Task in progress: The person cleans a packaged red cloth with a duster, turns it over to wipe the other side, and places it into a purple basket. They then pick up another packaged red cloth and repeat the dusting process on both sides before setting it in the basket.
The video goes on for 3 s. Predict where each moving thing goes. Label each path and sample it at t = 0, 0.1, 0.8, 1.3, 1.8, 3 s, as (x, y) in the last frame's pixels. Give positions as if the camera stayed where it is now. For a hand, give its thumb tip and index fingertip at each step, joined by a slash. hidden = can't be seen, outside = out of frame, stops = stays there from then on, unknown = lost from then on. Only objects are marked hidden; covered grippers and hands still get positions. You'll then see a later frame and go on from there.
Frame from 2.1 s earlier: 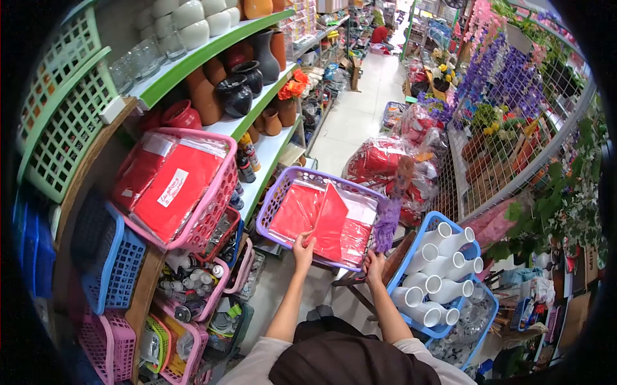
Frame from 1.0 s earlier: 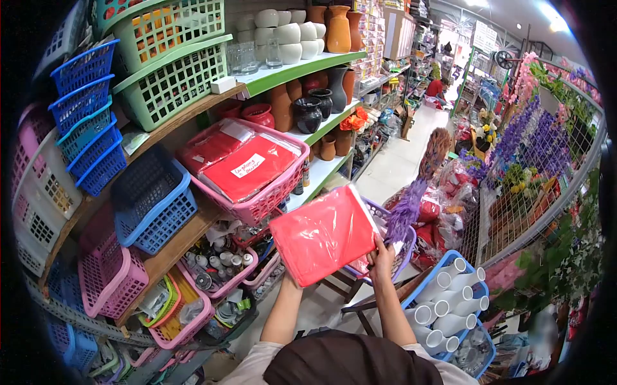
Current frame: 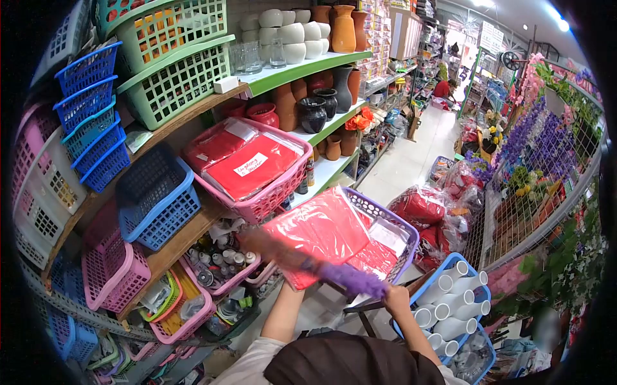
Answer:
purple and brown feather duster: (313, 266) (353, 226) (311, 273) (327, 256) (354, 226) (309, 263)
right hand: (382, 293)/(385, 289) (388, 287)/(390, 282) (383, 292)/(385, 289) (383, 289)/(385, 286) (385, 287)/(387, 280) (370, 291)/(372, 282)

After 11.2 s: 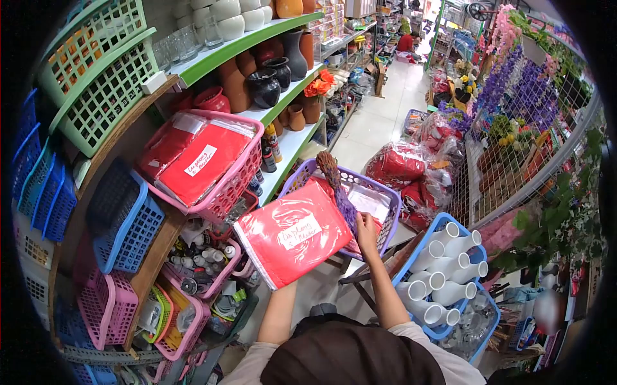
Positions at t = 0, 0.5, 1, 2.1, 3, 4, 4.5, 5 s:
purple and brown feather duster: (340, 195) (333, 205) (321, 220) (321, 220) (321, 220) (321, 220) (340, 194) (353, 190)
packaged red cloth with label: hidden (286, 223) (234, 202) (206, 163) stops
packaged red cloth with label: (202, 161) (202, 161) (202, 161) (175, 145) (171, 141) stops
right hand: (357, 216)/(363, 216) (336, 212)/(335, 206) (283, 187)/(282, 184) (212, 125)/(206, 119) (203, 143)/(206, 123) (303, 238)/(301, 221) (361, 243)/(366, 237) (365, 240)/(371, 241)

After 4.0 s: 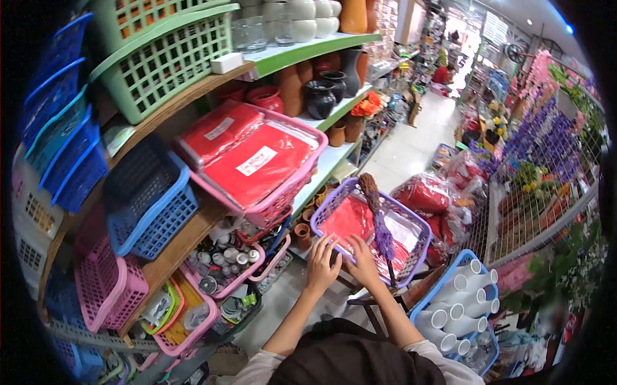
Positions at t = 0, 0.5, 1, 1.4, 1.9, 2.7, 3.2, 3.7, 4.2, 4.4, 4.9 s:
purple and brown feather duster: (378, 219) (382, 220) (394, 219) (394, 219) (407, 212) (450, 191) (413, 183) (371, 229) (342, 245) (386, 211) (368, 225)
packaged red cloth with label: (347, 219) (347, 219) (347, 219) (349, 221) (371, 228) (364, 233) (345, 242) (328, 228) (344, 222) (323, 222) (320, 218)
left hand: (339, 255)/(336, 238) (363, 258)/(362, 248) (362, 247)/(360, 230) (358, 242)/(355, 229) (360, 234)/(362, 228) (322, 239)/(344, 229) (331, 246)/(352, 236) (316, 236)/(314, 230) (300, 230)/(300, 220) (304, 223)/(300, 215) (312, 226)/(301, 220)
right hand: (348, 257)/(350, 240) (391, 268)/(396, 262) (396, 266)/(401, 267) (396, 266)/(400, 267) (400, 263)/(400, 267) (406, 237)/(413, 239) (403, 256)/(405, 257) (405, 284)/(412, 285) (396, 290)/(404, 289) (406, 281)/(410, 284) (398, 286)/(403, 287)

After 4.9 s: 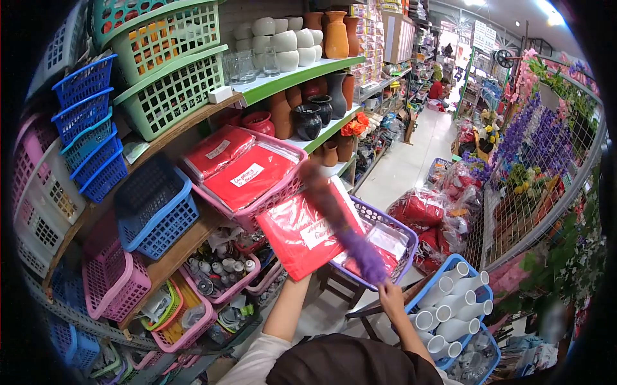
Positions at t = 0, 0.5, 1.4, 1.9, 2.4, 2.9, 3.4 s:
purple and brown feather duster: (343, 228) (305, 259) (315, 258) (314, 262) (307, 263) (363, 220) (363, 228)
packaged red cloth with label: (308, 229) hidden hidden hidden hidden (305, 246) (305, 247)
right hand: (376, 285)/(383, 288) (369, 294)/(376, 294) (377, 292)/(384, 292) (375, 293)/(384, 294) (366, 295)/(374, 292) (371, 258)/(376, 262) (372, 267)/(377, 267)

